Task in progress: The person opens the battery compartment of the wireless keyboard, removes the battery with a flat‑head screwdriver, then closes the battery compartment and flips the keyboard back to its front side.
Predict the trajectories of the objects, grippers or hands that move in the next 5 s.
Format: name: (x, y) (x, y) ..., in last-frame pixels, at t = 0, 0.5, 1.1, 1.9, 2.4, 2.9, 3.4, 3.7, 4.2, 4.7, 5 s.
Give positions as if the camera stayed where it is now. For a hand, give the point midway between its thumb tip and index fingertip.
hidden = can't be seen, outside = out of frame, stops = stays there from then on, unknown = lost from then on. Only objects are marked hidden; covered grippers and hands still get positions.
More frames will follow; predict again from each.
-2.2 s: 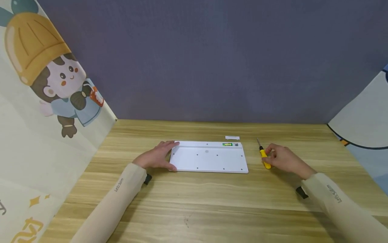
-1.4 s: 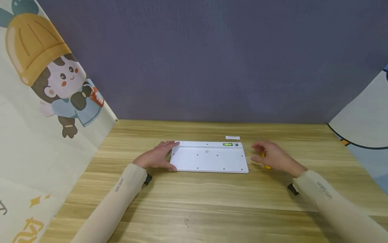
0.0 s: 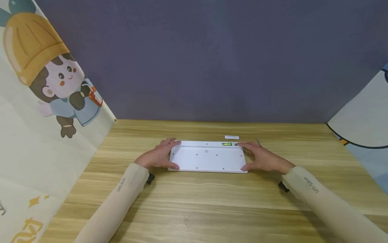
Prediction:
green battery: (227, 144) (227, 144) (227, 144) (227, 144) (227, 144) (228, 144) (229, 144) (229, 144) (229, 143) (230, 137) (225, 129)
left hand: (181, 156) (192, 155) (207, 155) (226, 149) (232, 147) (231, 143) (231, 143) (231, 145) (231, 144) (234, 139) (228, 131)

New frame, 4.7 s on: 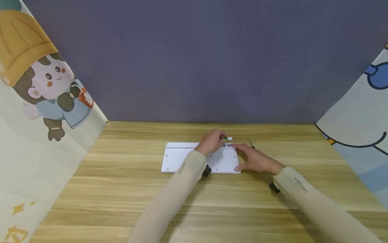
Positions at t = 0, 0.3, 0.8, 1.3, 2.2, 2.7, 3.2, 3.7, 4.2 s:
green battery: (223, 138) (218, 131) (182, 127) hidden hidden hidden (169, 136) stops
left hand: (227, 141) (221, 133) (186, 129) (173, 135) (172, 135) (170, 136) (169, 140) (170, 152) (169, 156)

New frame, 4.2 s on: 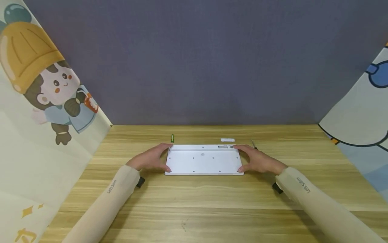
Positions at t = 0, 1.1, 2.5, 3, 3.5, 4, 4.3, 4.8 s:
right hand: (239, 159) (235, 144) (231, 140) (229, 145) stops

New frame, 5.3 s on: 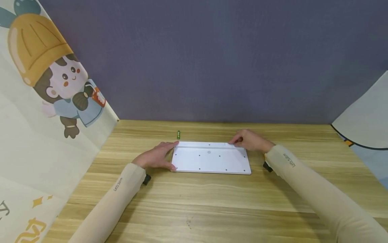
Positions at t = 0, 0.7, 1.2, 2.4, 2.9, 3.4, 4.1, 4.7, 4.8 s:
white wireless keyboard: (210, 157) (210, 157) (210, 157) (210, 157) (210, 157) (210, 155) (209, 149) (208, 143) (207, 142)
right hand: (234, 146) (231, 150) (220, 156) (194, 158) (194, 158) (195, 154) (200, 144) (201, 136) (201, 135)

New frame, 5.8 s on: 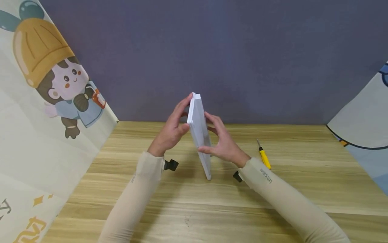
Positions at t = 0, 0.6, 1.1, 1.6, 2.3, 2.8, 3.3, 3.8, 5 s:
white wireless keyboard: (201, 137) (205, 136) (207, 136) (208, 136) (210, 136) (212, 136) (217, 137) (222, 137) (234, 144)
left hand: (192, 108) (200, 109) (203, 110) (205, 110) (207, 113) (212, 117) (219, 123) (224, 129) (223, 153)
right hand: (202, 130) (210, 125) (211, 120) (213, 116) (215, 111) (220, 110) (228, 109) (236, 107) (264, 124)

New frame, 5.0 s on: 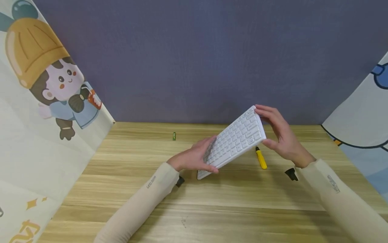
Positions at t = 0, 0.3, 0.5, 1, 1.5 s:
white wireless keyboard: (230, 144) (227, 146) (221, 148) (209, 155) (208, 159)
left hand: (219, 153) (214, 153) (209, 154) (199, 157) (200, 161)
right hand: (260, 124) (258, 131) (256, 137) (249, 154) (245, 164)

